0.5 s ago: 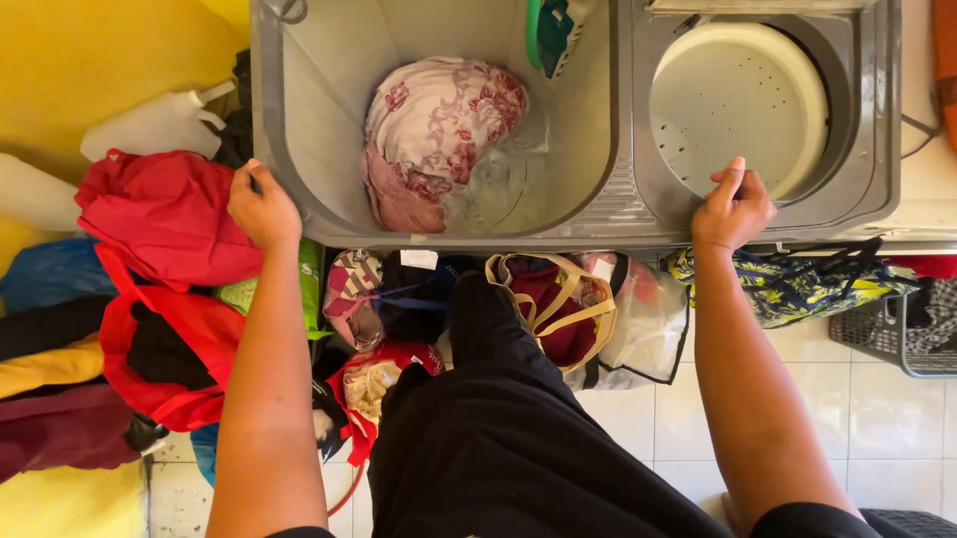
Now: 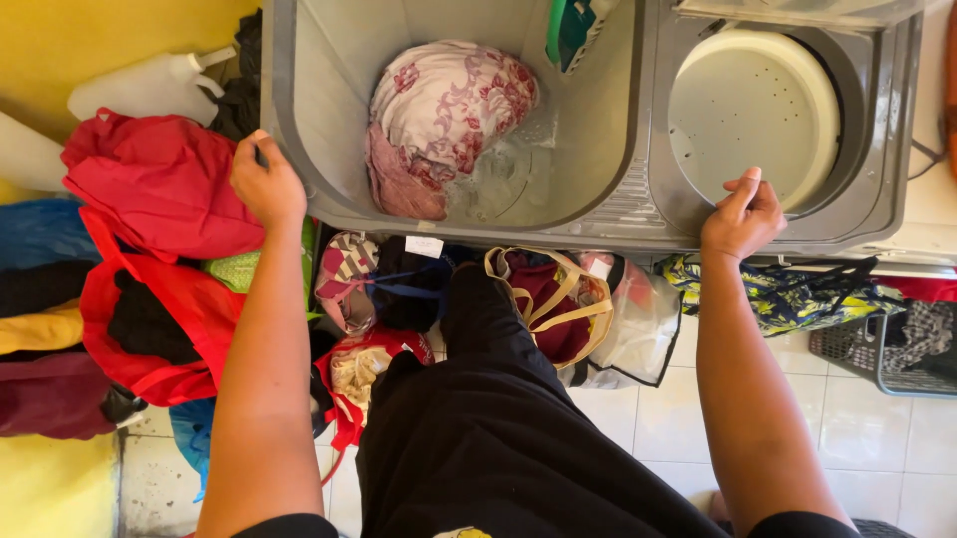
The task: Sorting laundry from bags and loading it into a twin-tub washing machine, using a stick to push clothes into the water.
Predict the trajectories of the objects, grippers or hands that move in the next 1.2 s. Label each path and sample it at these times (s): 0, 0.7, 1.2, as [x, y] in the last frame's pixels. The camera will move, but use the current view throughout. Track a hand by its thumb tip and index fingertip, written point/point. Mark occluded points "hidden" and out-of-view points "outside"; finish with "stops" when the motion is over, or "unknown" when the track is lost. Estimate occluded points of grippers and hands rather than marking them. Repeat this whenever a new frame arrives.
left hand: [257, 132]/[264, 139] [261, 125]/[266, 131] [262, 33]/[282, 79]
right hand: [757, 171]/[726, 192] [762, 169]/[722, 187] [652, 120]/[665, 124]

